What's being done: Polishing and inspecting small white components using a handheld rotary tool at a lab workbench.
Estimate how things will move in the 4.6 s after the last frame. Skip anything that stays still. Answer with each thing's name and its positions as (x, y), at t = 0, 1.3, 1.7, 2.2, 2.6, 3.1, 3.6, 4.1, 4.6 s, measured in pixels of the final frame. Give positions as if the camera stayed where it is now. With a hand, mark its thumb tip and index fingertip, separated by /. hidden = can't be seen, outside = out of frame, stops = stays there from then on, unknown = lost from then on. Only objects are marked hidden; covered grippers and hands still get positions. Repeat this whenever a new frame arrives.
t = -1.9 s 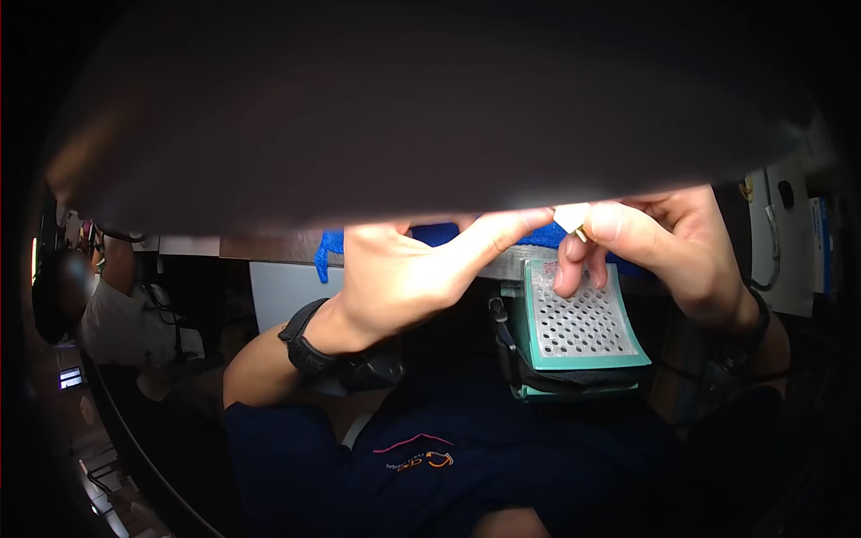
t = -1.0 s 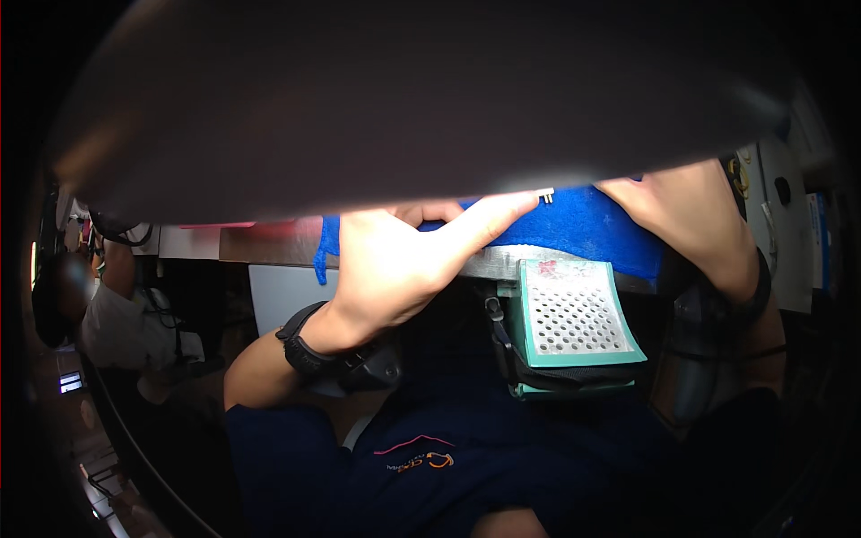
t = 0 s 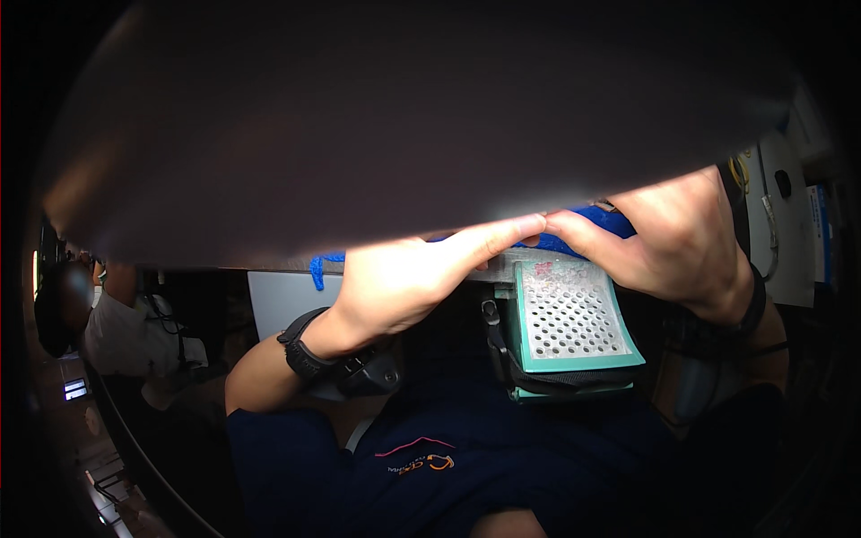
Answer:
gray rotary handpiece with blue polishing wheel: hidden (597, 209) (599, 208) (596, 214) (599, 215) (600, 228) (598, 219) (598, 230) (638, 201)
right hand: (570, 215)/(578, 183) (577, 218)/(584, 193) (577, 218)/(589, 198) (571, 226)/(584, 197) (575, 224)/(592, 204) (574, 224)/(595, 206) (568, 223)/(599, 209) (577, 224)/(599, 209) (577, 213)/(583, 196)

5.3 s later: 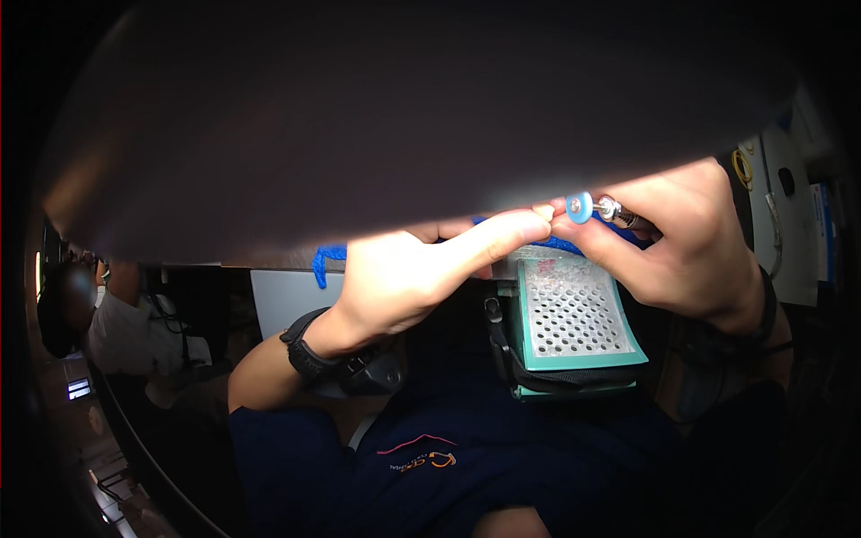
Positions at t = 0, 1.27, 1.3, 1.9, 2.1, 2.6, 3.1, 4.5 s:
gray rotary handpiece with blue polishing wheel: (628, 217) (612, 212) (612, 212) (611, 223) (608, 231) (638, 218) (625, 216) (606, 234)
left hand: (525, 231)/(524, 191) (522, 229)/(521, 201) (522, 229)/(521, 200) (528, 229)/(527, 196) (527, 230)/(526, 197) (516, 235)/(522, 197) (523, 239)/(514, 209) (526, 231)/(521, 219)
right hand: (579, 227)/(582, 199) (576, 228)/(595, 198) (575, 227)/(595, 196) (586, 232)/(599, 204) (581, 228)/(597, 202) (577, 218)/(587, 198) (576, 225)/(577, 199) (583, 235)/(596, 208)

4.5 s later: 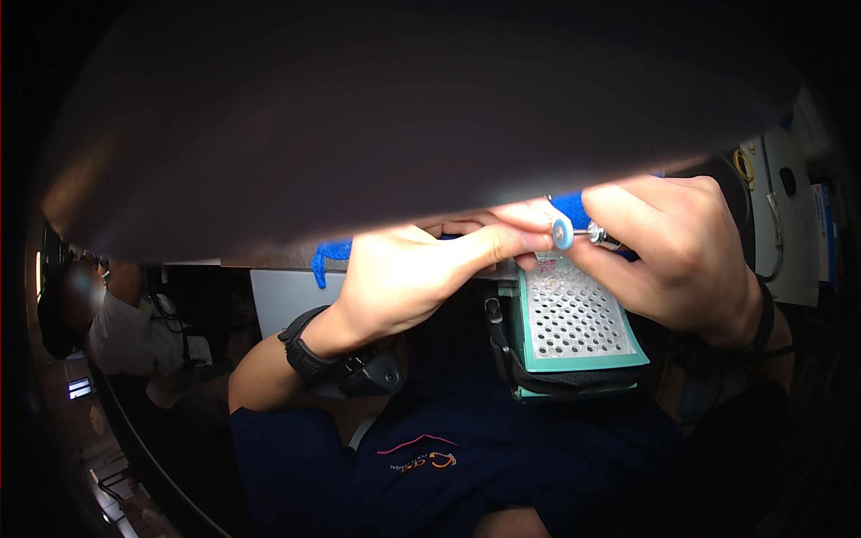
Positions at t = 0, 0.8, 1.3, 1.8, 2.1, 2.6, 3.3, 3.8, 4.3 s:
left hand: (526, 233)/(522, 222) (526, 233)/(523, 212) (519, 232)/(518, 214) (528, 227)/(516, 211) (517, 234)/(503, 216) (519, 230)/(511, 218) (517, 234)/(511, 217) (452, 181)/(456, 158) (482, 195)/(481, 161)
right hand: (583, 237)/(597, 210) (572, 238)/(598, 207) (578, 234)/(597, 210) (577, 233)/(603, 208) (567, 233)/(593, 211) (581, 232)/(598, 209) (581, 229)/(596, 212) (565, 163)/(569, 139) (580, 173)/(564, 173)

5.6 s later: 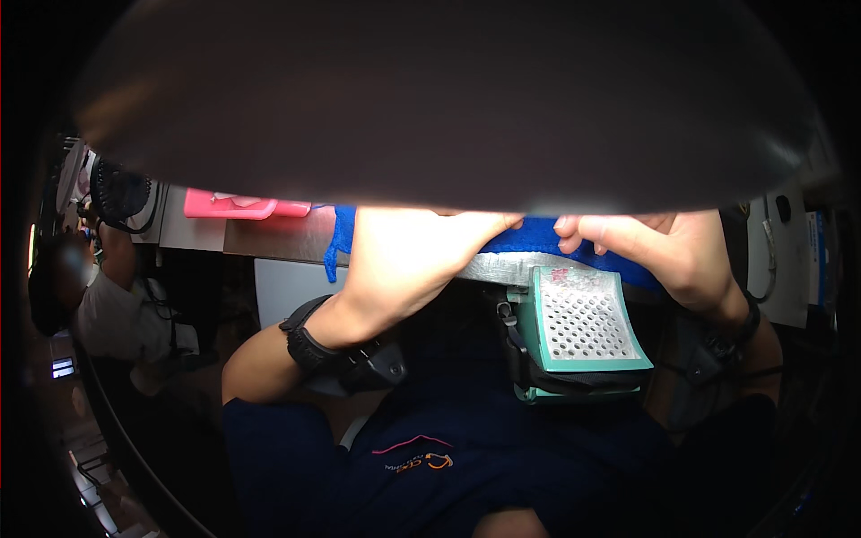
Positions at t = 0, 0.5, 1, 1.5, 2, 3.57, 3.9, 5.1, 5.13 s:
small white dental die with tooth crown and pins: hidden (573, 199) (580, 207) (581, 217) (590, 182) (581, 185) (579, 192) (557, 188) (557, 188)
left hand: (518, 211)/(517, 173) (537, 217)/(536, 178) (536, 213)/(535, 180) (534, 224)/(538, 188) (454, 467)/(474, 448) (527, 460)/(575, 427) (532, 444)/(564, 441) (573, 453)/(598, 424) (573, 454)/(600, 424)
right hand: (596, 211)/(571, 214) (587, 211)/(574, 193) (579, 222)/(577, 193) (583, 244)/(570, 190) (585, 208)/(577, 174) (571, 212)/(569, 175) (577, 220)/(576, 182) (613, 432)/(626, 437) (613, 437)/(627, 441)

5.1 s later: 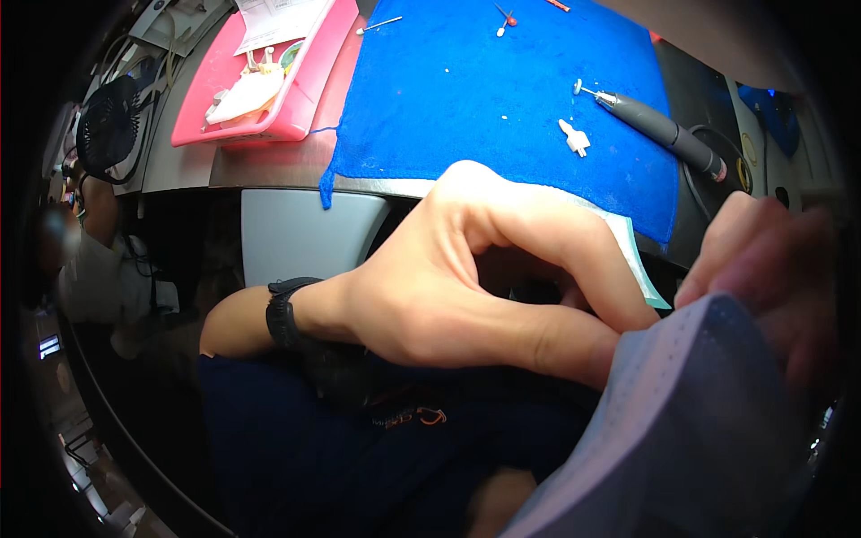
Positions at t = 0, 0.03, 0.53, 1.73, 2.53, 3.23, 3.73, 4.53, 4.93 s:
left hand: (626, 384)/(651, 350) (624, 387)/(651, 352) (585, 415)/(606, 364) (585, 360)/(570, 296) (542, 386)/(529, 320) (552, 497)/(548, 435) (540, 524)/(540, 477) (413, 533)/(413, 478) (534, 489)/(545, 467)
right hand: (646, 374)/(672, 371) (646, 379)/(673, 376) (646, 382)/(673, 361) (663, 438)/(668, 387) (693, 384)/(686, 314) (638, 157)/(633, 174) (593, 139)/(582, 149) (605, 124)/(590, 138) (606, 107)/(590, 123)

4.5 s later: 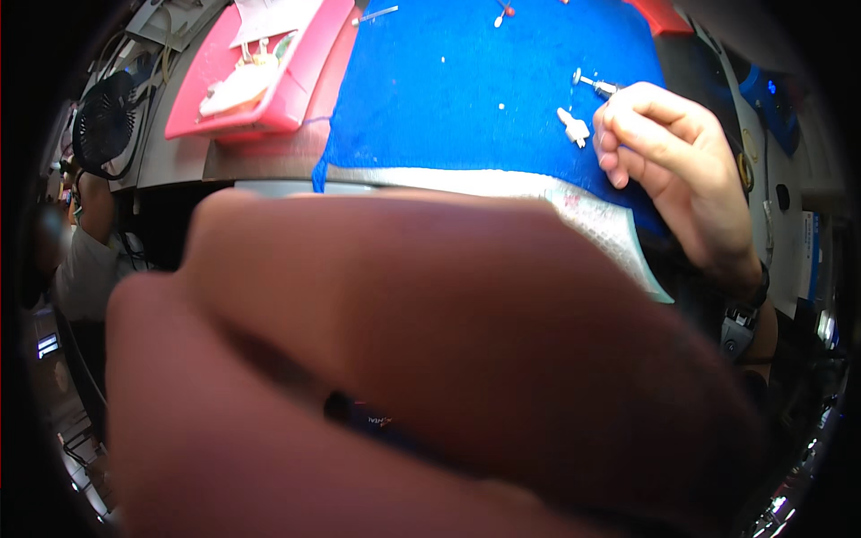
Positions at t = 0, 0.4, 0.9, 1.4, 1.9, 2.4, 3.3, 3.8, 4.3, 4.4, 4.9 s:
left hand: outside/(438, 512) (554, 505)/(565, 482) (578, 406)/(606, 391) (564, 273)/(587, 276) (551, 166)/(562, 145) (549, 173)/(564, 146) (555, 178)/(564, 157) (557, 183)/(561, 160) (563, 181)/(569, 160) (561, 179)/(568, 163) (560, 177)/(562, 163)
right hand: (625, 120)/(608, 134) (626, 103)/(607, 119) (618, 117)/(585, 128) (617, 115)/(586, 137) (618, 151)/(603, 145) (611, 164)/(603, 144) (609, 181)/(606, 156) (605, 185)/(604, 160) (607, 181)/(605, 156) (607, 183)/(605, 159) (602, 187)/(603, 158)

